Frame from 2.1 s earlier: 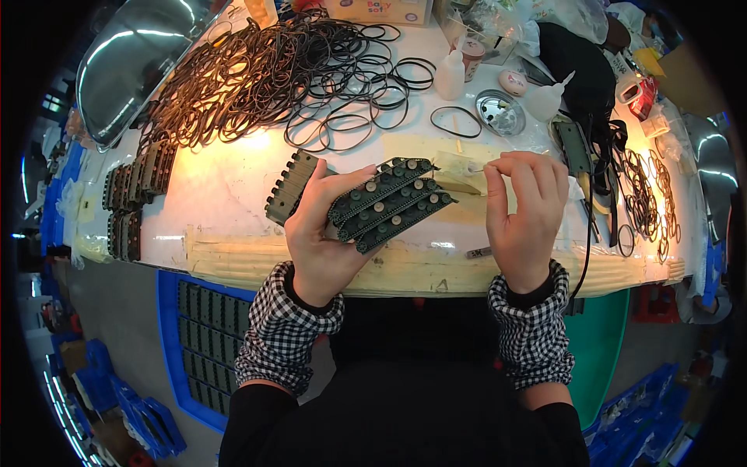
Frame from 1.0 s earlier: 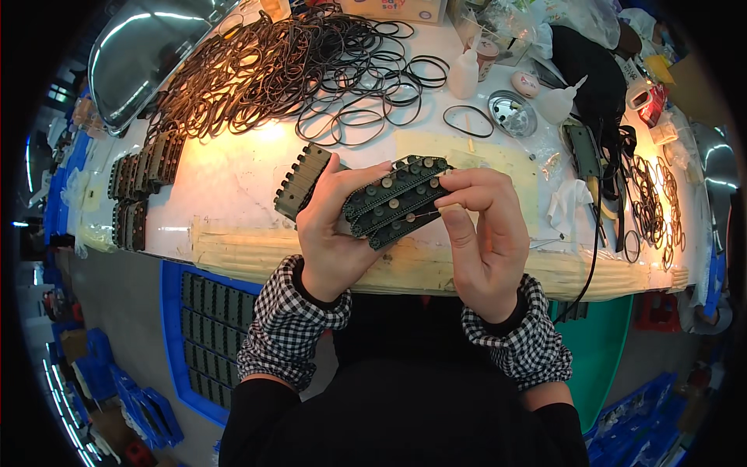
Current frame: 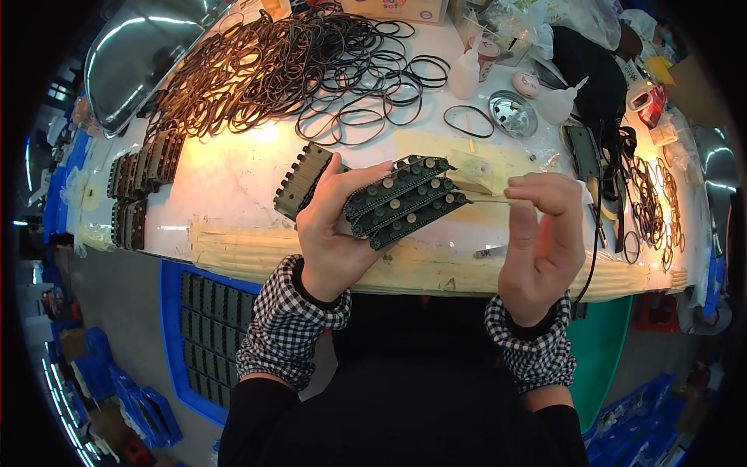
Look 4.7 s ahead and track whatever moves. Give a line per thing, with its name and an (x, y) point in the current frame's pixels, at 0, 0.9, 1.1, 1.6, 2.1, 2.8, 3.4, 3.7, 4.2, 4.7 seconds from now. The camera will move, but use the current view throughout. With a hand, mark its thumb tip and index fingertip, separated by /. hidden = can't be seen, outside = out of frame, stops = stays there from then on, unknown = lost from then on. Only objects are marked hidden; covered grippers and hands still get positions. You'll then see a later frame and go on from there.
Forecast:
thin needle glue applicator: (496, 202) (443, 211) (519, 170) (488, 195) (416, 193) (501, 167) (415, 210) (411, 210) (517, 166) (532, 177)
right hand: (506, 198)/(511, 194) (461, 203)/(465, 197) (529, 175)/(532, 172) (498, 192)/(504, 186) (426, 190)/(428, 183) (520, 167)/(522, 163) (426, 204)/(431, 200) (420, 205)/(428, 198) (531, 170)/(534, 167) (546, 181)/(547, 175)

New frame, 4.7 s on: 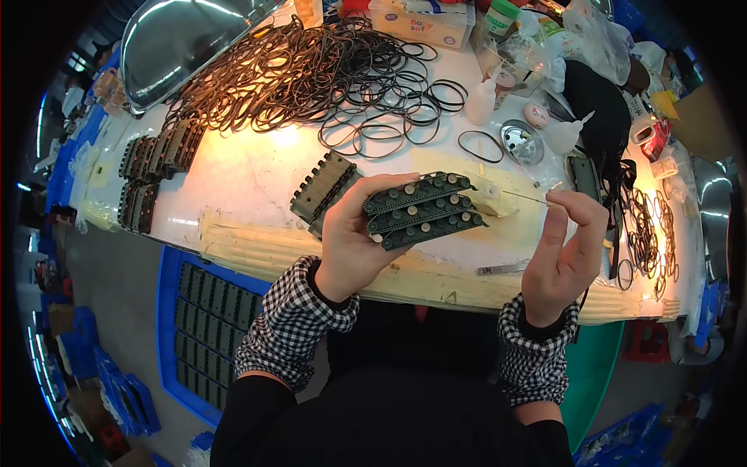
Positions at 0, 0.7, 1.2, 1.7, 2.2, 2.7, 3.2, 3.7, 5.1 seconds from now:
stack of three green toy tank chassis: (423, 211) (440, 219) (439, 223) (437, 220) (455, 284) stops
thin needle glue applicator: (535, 200) (492, 220) (443, 243) (435, 241) (506, 193) (470, 254) (463, 245) (515, 197) (508, 197)
left hand: (425, 235)/(415, 179) (440, 243)/(434, 184) (447, 246)/(436, 186) (445, 244)/(435, 188) (442, 307)/(463, 259) (448, 301)/(469, 265) stops
right hand: (547, 204)/(548, 199) (517, 218)/(501, 214) (447, 238)/(456, 232) (451, 233)/(458, 228) (524, 192)/(530, 190) (473, 240)/(470, 236) (480, 233)/(478, 228) (530, 196)/(535, 194) (524, 197)/(520, 195)

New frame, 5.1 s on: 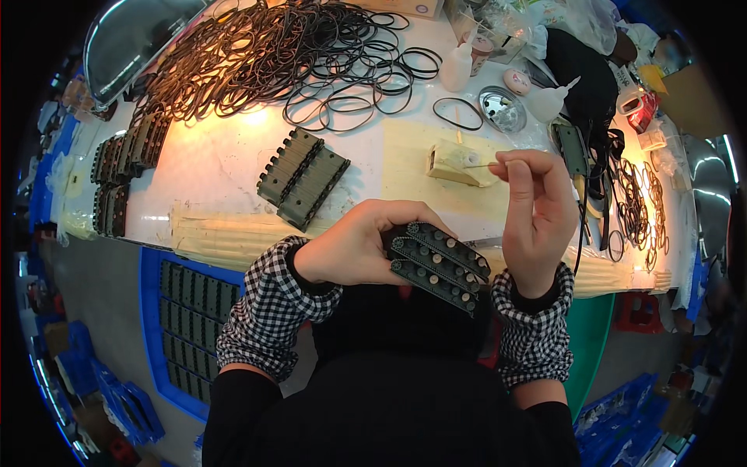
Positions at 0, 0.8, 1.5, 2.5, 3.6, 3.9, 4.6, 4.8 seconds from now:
stack of three green toy tank chassis: (440, 265) (432, 223) (429, 216) (432, 223) (450, 192) (411, 197) (430, 220) (423, 213)
thin needle glue applicator: (489, 165) (478, 150) stops
left hand: (427, 284)/(448, 240) (425, 246)/(433, 188) (423, 249)/(423, 185) (424, 249)/(428, 188) (456, 246)/(425, 158) (404, 225)/(409, 167) (407, 257)/(416, 176) (406, 244)/(410, 171)
right hand: (507, 164)/(503, 162) (448, 261)/(457, 174) (454, 247)/(437, 241) (454, 247)/(438, 225) (421, 252)/(460, 166) (455, 254)/(493, 146) (457, 247)/(464, 185) (454, 235)/(457, 171)

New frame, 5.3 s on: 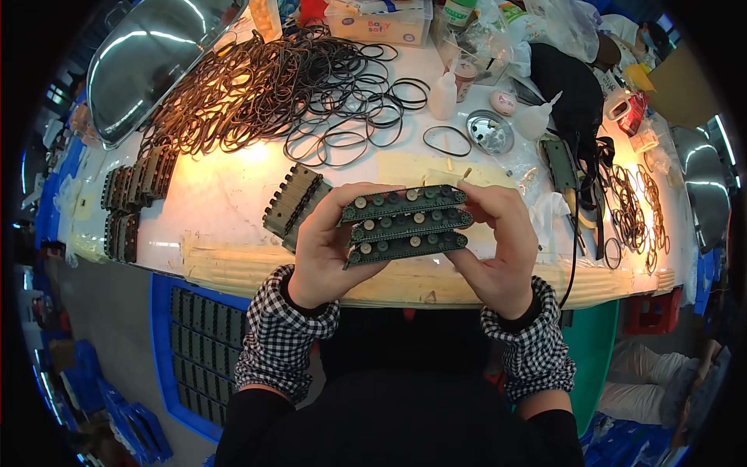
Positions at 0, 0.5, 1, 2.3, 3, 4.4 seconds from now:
stack of three green toy tank chassis: (406, 224) (403, 222) (403, 221) (403, 213) (389, 209) (392, 219)
thin needle glue applicator: (466, 175) (466, 175) (466, 175) (466, 175) (466, 175) (486, 175)
left hand: (394, 254)/(390, 189) (394, 252)/(387, 188) (395, 252)/(388, 186) (396, 246)/(386, 184) (383, 236)/(371, 178) (385, 241)/(377, 185)
right hand: (446, 242)/(459, 190) (445, 241)/(461, 211) (449, 241)/(449, 205) (459, 242)/(429, 226) (488, 185)/(496, 163) (499, 172)/(496, 174)

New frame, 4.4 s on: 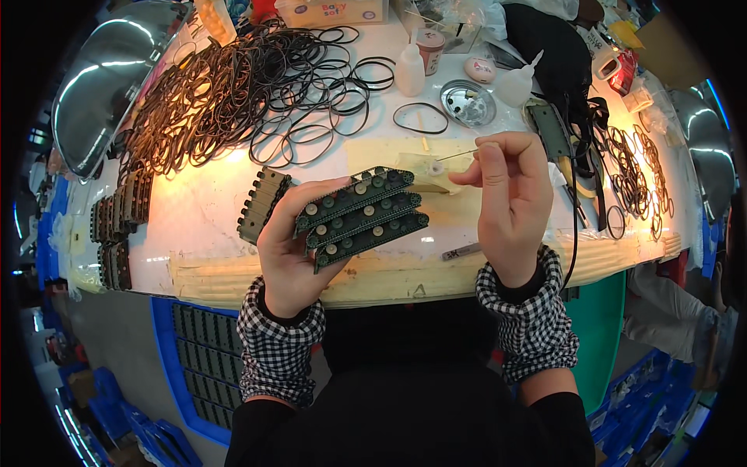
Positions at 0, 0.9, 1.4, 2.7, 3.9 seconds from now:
thin needle glue applicator: (461, 154) (447, 185) (459, 162) (443, 166) (460, 159)
right hand: (476, 149)/(473, 151) (471, 167)/(454, 162) (476, 159)/(478, 158) (457, 164)/(461, 160) (482, 156)/(480, 158)

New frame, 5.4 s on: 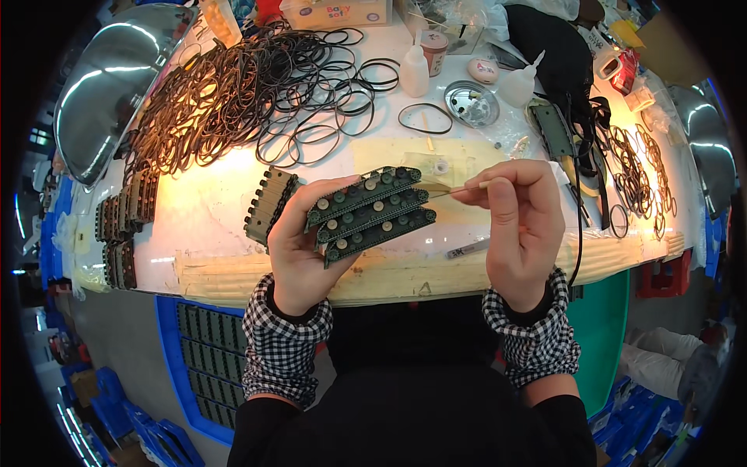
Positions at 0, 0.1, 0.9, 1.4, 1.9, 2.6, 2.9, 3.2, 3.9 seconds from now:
thin needle glue applicator: (462, 189) (458, 199) (455, 167) (422, 172) (457, 154) (449, 167) (428, 192) (416, 189) (453, 164)
right hand: (490, 179)/(489, 178) (485, 185)/(480, 185) (477, 166)/(481, 164) (446, 163)/(440, 160) (477, 148)/(475, 149) (471, 160)/(475, 155) (453, 179)/(455, 175) (441, 179)/(438, 175) (479, 159)/(483, 160)

